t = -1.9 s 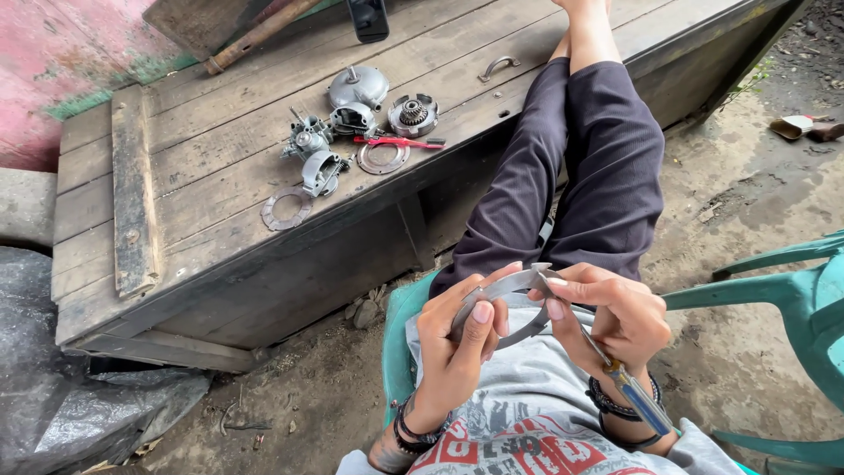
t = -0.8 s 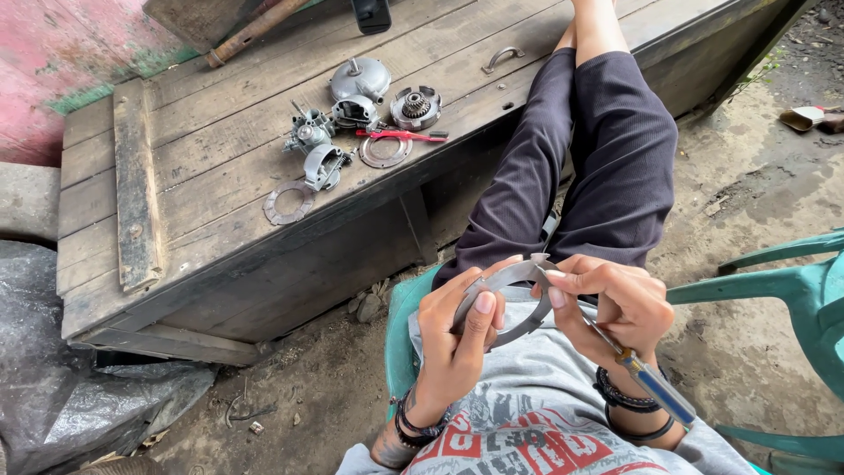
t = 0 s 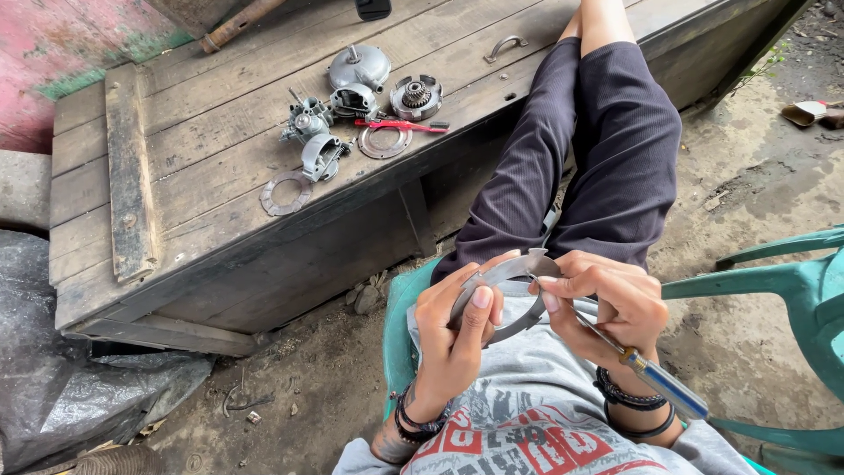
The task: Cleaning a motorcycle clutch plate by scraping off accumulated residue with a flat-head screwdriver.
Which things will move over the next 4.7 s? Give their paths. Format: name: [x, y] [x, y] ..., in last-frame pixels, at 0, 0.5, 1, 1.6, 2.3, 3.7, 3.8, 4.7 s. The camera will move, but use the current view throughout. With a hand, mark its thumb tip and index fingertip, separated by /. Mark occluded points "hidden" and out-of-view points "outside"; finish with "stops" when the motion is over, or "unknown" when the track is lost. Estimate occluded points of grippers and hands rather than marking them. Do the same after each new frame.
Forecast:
blue-handled flat-head screwdriver: [628, 354] [629, 352] [651, 361] [641, 366] [624, 364] [621, 356] stops
left hand: [485, 286]/[513, 281] [485, 287]/[503, 315] [495, 312]/[522, 276] [484, 290]/[521, 283] [491, 285]/[517, 272] [493, 294]/[516, 273] stops
right hand: [545, 284]/[548, 290] [541, 285]/[546, 285] [550, 316]/[558, 316] [556, 299]/[562, 301] [550, 305]/[540, 303] [542, 299]/[546, 289] [541, 299]/[545, 292] [542, 298]/[550, 300]

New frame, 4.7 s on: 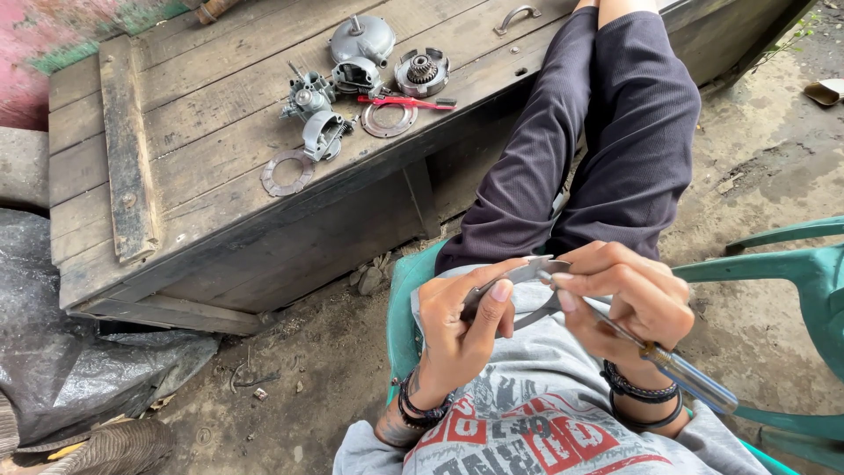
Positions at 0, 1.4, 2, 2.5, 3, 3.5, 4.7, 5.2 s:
gray metal clutch plate ring: [514, 294] [520, 297] [520, 288] [526, 243] [529, 250] [523, 276] [517, 288] [513, 290]
blue-handled flat-head screwdriver: [646, 348] [656, 347] [660, 347] [695, 313] [692, 317] [660, 335] [657, 340] [652, 343]
left hand: [504, 283]/[528, 261] [510, 284]/[534, 264] [503, 264]/[530, 252] [457, 228]/[518, 211] [456, 238]/[496, 195] [485, 300]/[541, 216] [518, 287]/[557, 243] [514, 287]/[549, 244]
right hand: [557, 285]/[565, 287] [572, 288]/[575, 279] [569, 285]/[568, 285] [642, 228]/[634, 235] [637, 237]/[628, 240] [595, 258]/[590, 259] [577, 269]/[578, 271] [563, 275]/[567, 279]

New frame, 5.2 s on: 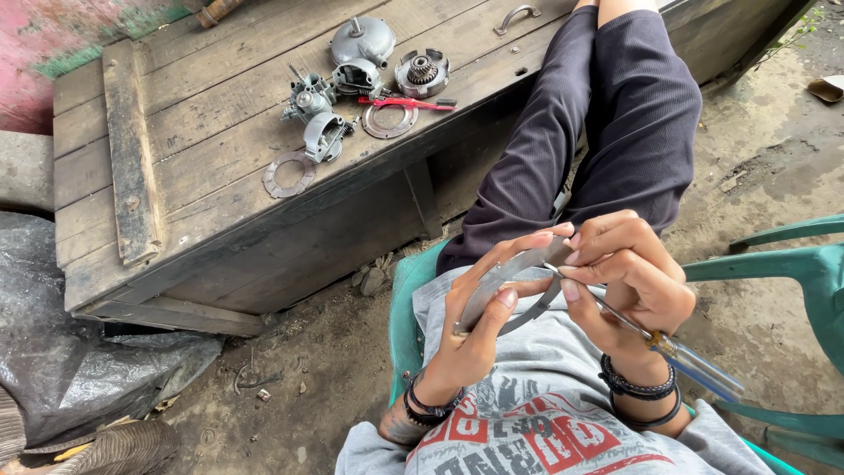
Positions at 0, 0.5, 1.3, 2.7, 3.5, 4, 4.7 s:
gray metal clutch plate ring: [513, 286] [513, 283] [515, 291] [520, 300] [520, 302] [518, 308] [518, 312]
blue-handled flat-head screwdriver: [653, 339] [655, 333] [665, 335] [658, 353] [663, 355] [664, 361] [667, 366]
left hand: [514, 283]/[550, 241] [514, 281]/[550, 242] [515, 285]/[554, 248] [517, 302]/[558, 256] [518, 303]/[561, 257] [514, 310]/[558, 263] [517, 318]/[564, 270]
right hand: [564, 272]/[568, 276] [565, 268]/[570, 273] [570, 271]/[575, 278] [574, 282]/[585, 282] [583, 286]/[591, 287] [585, 293]/[594, 288] [590, 296]/[600, 293]

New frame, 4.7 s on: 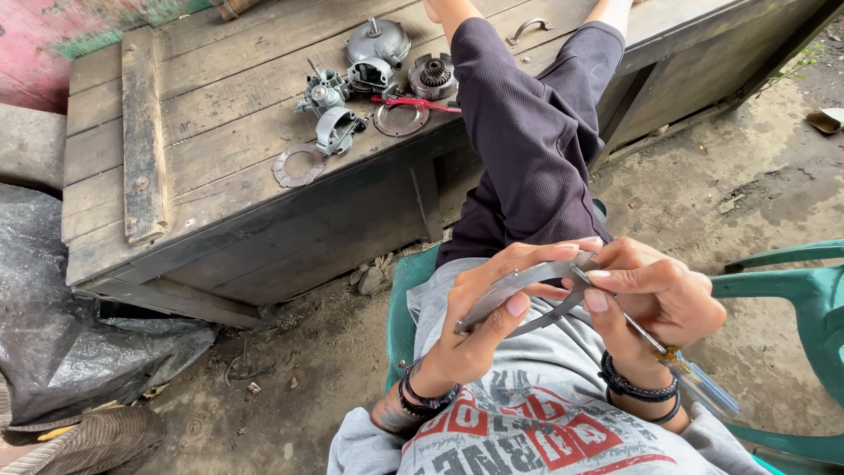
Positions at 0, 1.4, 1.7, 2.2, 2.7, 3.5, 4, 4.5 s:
blue-handled flat-head screwdriver: [663, 352] [655, 345] [655, 340] [647, 346] [650, 345] [649, 345] [656, 353] [654, 339]
left hand: [523, 295]/[569, 254] [527, 289]/[569, 249] [529, 293]/[571, 248] [521, 289]/[565, 249] [525, 292]/[565, 248] [518, 289]/[558, 243] [515, 302]/[563, 251] [508, 296]/[553, 244]
right hand: [592, 284]/[601, 283] [596, 277]/[602, 277] [602, 267]/[608, 272] [585, 283]/[596, 281] [587, 279]/[596, 283] [567, 279]/[576, 281] [587, 288]/[603, 292] [604, 291]/[596, 277]

